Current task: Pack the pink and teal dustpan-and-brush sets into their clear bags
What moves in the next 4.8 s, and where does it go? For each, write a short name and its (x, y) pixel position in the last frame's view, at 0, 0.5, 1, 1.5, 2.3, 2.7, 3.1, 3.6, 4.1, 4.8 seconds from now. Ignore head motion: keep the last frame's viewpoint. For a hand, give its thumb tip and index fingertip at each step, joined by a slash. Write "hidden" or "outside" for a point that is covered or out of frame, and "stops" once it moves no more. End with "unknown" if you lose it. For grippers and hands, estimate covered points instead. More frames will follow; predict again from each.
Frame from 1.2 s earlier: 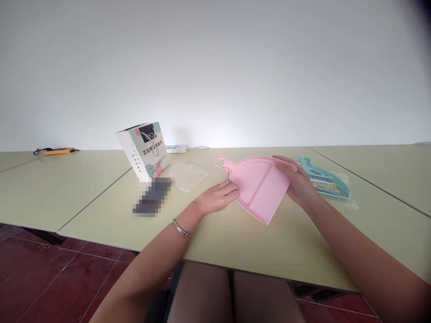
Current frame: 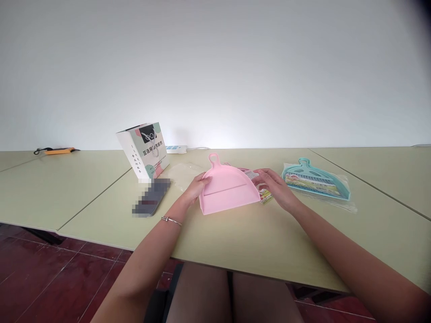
pink dustpan: (228, 189) (231, 208) (232, 214) (230, 210) (230, 211) (216, 208) (207, 212) (206, 210) (220, 209) (223, 213)
pink brush with white bristles: (250, 174) (250, 174) (240, 178) (238, 177) (234, 150) (208, 195) (208, 201) (217, 201) (211, 207) (212, 209)
left hand: (213, 178)/(215, 175) (220, 192)/(219, 192) (218, 197)/(227, 190) (217, 196)/(225, 188) (216, 198)/(225, 191) (220, 184)/(223, 192) (222, 182)/(223, 189) (222, 182)/(220, 189) (219, 181)/(218, 189) (219, 180)/(216, 185)
right hand: (258, 172)/(254, 175) (244, 176)/(255, 170) (236, 173)/(246, 173) (241, 170)/(248, 171) (255, 139)/(256, 136) (236, 179)/(237, 180) (230, 183)/(234, 186) (229, 185)/(229, 183) (223, 189)/(216, 188) (219, 191)/(213, 191)

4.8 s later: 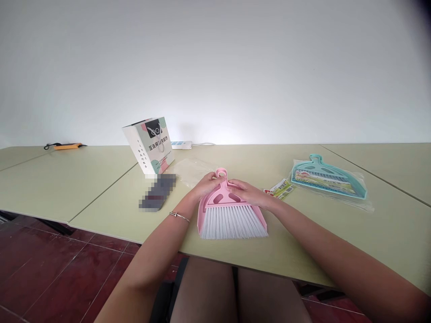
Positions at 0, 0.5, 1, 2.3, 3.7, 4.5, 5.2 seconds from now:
pink dustpan: (230, 209) (230, 211) (230, 212) (230, 205) (228, 188) (244, 172) (254, 170)
pink brush with white bristles: (228, 206) (227, 205) (226, 206) (228, 200) (226, 183) (240, 171) (250, 168)
colorful label card: (280, 189) (280, 189) (280, 189) (274, 190) (230, 192) (244, 174) (254, 170)
clear plastic bag: (193, 170) (193, 170) (193, 170) (193, 170) (193, 170) (197, 171) (210, 179)
left hand: (227, 176)/(222, 181) (226, 175)/(219, 182) (227, 178)/(223, 187) (228, 183)/(224, 183) (229, 192)/(220, 172) (211, 178)/(200, 174) (212, 186)/(214, 185)
right hand: (226, 187)/(220, 187) (225, 187)/(223, 191) (223, 189)/(226, 196) (276, 194)/(283, 190) (233, 189)/(243, 166) (247, 171)/(250, 167) (256, 167)/(259, 162)

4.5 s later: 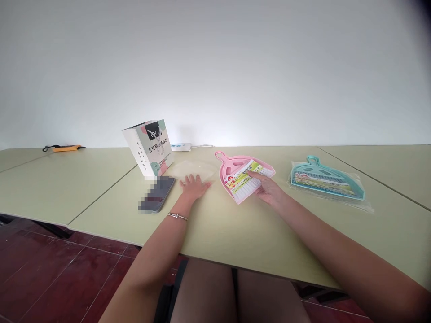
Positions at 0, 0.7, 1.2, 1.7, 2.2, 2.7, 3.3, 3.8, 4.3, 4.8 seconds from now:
pink dustpan: (242, 174) (252, 172) (238, 188) (236, 181) (235, 179) (219, 193) (236, 177) (242, 175) stops
pink brush with white bristles: (239, 172) (248, 170) (234, 186) (232, 179) (231, 178) (217, 196) (234, 176) (238, 172) stops
colorful label card: (242, 176) (252, 172) (239, 187) (235, 180) (236, 182) (221, 200) (238, 178) (239, 178) (238, 180) (240, 175)
clear plastic bag: (197, 172) (209, 181) (206, 166) (211, 165) (217, 166) (207, 178) (230, 165) (239, 169) (239, 176) (238, 173)
left hand: (210, 180)/(199, 175) (211, 188)/(213, 186) (211, 177)/(214, 179) (225, 179)/(230, 180) (226, 178)/(231, 181) (226, 179)/(229, 180) (236, 181)/(238, 176) (221, 174)/(227, 175) (234, 187)/(235, 181) (233, 187)/(233, 173)
right hand: (245, 173)/(249, 168) (255, 169)/(257, 164) (239, 180)/(238, 176) (234, 179)/(237, 174) (235, 178)/(236, 174) (224, 189)/(226, 184) (237, 179)/(241, 174) (245, 177)/(251, 173) (244, 179)/(248, 174) (239, 179)/(240, 169)

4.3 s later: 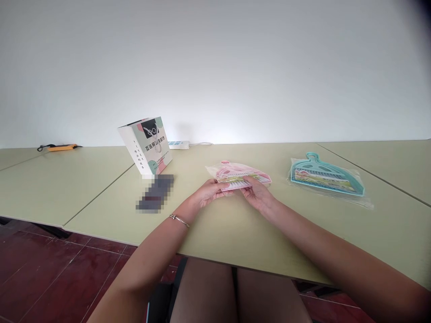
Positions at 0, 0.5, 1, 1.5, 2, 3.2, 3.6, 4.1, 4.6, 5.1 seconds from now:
pink dustpan: (240, 175) (239, 172) (237, 171) (235, 172) (233, 174) (229, 176) (232, 173) (223, 174) (226, 165) (229, 175)
pink brush with white bristles: (236, 174) (236, 171) (236, 169) (235, 171) (233, 172) (229, 174) (231, 170) (221, 171) (224, 162) (227, 173)
colorful label card: (237, 179) (238, 173) (237, 171) (235, 173) (229, 174) (228, 177) (230, 173) (223, 176) (230, 166) (223, 171)
clear plastic bag: (237, 174) (237, 171) (237, 170) (235, 171) (233, 174) (230, 176) (232, 176) (223, 176) (225, 169) (204, 166)
left hand: (233, 185)/(234, 180) (232, 185)/(231, 171) (223, 178)/(223, 175) (219, 176)/(219, 176) (228, 178)/(217, 172) (212, 178)/(212, 178) (215, 176)/(215, 174) (212, 165)/(215, 165) (213, 163)/(204, 160) (174, 158)/(175, 163)
right hand: (243, 177)/(247, 172) (238, 177)/(238, 167) (228, 181)/(225, 169) (232, 184)/(223, 184) (240, 179)/(237, 182) (244, 182)/(250, 182) (243, 181)/(249, 173) (237, 176)/(236, 177) (236, 174)/(248, 171) (243, 175)/(256, 170)

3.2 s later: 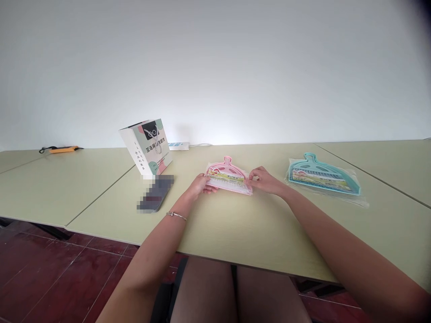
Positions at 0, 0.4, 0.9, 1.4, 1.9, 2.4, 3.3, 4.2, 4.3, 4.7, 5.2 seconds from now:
pink dustpan: (228, 176) (230, 173) (222, 174) (225, 165) (228, 175) (244, 163) (227, 167) (200, 161) (199, 166) stops
pink brush with white bristles: (228, 174) (230, 170) (220, 171) (226, 161) (225, 173) (242, 164) (221, 164) (244, 166) (237, 175) (235, 187) (249, 188)
colorful label card: (226, 177) (228, 173) (221, 176) (227, 166) (222, 171) (235, 164) (278, 174) stops
clear plastic bag: (228, 176) (230, 175) (222, 176) (224, 169) (203, 167) (199, 156) stops
teal dustpan: (322, 176) (322, 176) (322, 176) (322, 176) (322, 176) (322, 176) (322, 176) (322, 176) (322, 176) (322, 176) (313, 173)
colorful label card: (320, 180) (320, 180) (320, 180) (320, 180) (320, 180) (320, 180) (320, 180) (320, 180) (320, 180) (320, 180) (310, 176)
clear plastic bag: (325, 179) (325, 179) (325, 179) (325, 179) (325, 179) (325, 179) (325, 179) (325, 179) (325, 179) (325, 179) (315, 176)
left hand: (211, 178)/(212, 178) (215, 176)/(214, 175) (211, 166)/(215, 166) (212, 163)/(204, 161) (174, 159)/(175, 163) (214, 176)/(205, 169) (223, 166)/(215, 152) (202, 161)/(193, 156) (201, 164)/(192, 161) (208, 171)/(201, 167) (225, 174)/(231, 183)
right hand: (243, 182)/(249, 182) (241, 181)/(248, 173) (235, 176)/(235, 177) (234, 175)/(246, 171) (242, 175)/(255, 170) (260, 163)/(270, 159) (246, 164)/(257, 148) (250, 157)/(251, 160) (241, 164)/(245, 169) (233, 177)/(231, 181) (321, 167)/(340, 160)

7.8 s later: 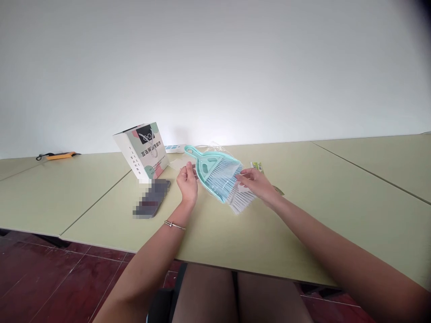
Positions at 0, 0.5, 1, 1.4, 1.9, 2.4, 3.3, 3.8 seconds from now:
teal dustpan: (217, 173) (229, 176) (253, 165) (240, 180) (196, 160) (201, 169) (197, 168) (199, 163)
teal brush with blue bristles: (216, 170) (228, 174) (251, 163) (238, 178) (290, 141) (237, 181) stops
colorful label card: (277, 190) (277, 190) (277, 190) (277, 190) (277, 190) (283, 184) (293, 172) (280, 180)
clear plastic bag: (218, 171) (211, 165) (192, 159) (185, 160) stops
left hand: (190, 163)/(199, 169) (178, 156)/(186, 165) (206, 163)/(188, 148) (229, 182)/(226, 168) (192, 157)/(183, 156) (204, 174)/(195, 170) (207, 180)/(201, 180) (192, 166)/(188, 159)
right hand: (236, 173)/(240, 175) (245, 169)/(244, 165) (262, 163)/(260, 162) (241, 172)/(240, 164) (270, 153)/(270, 145) (243, 188)/(232, 191) (287, 173)/(295, 176) (285, 162)/(288, 160)

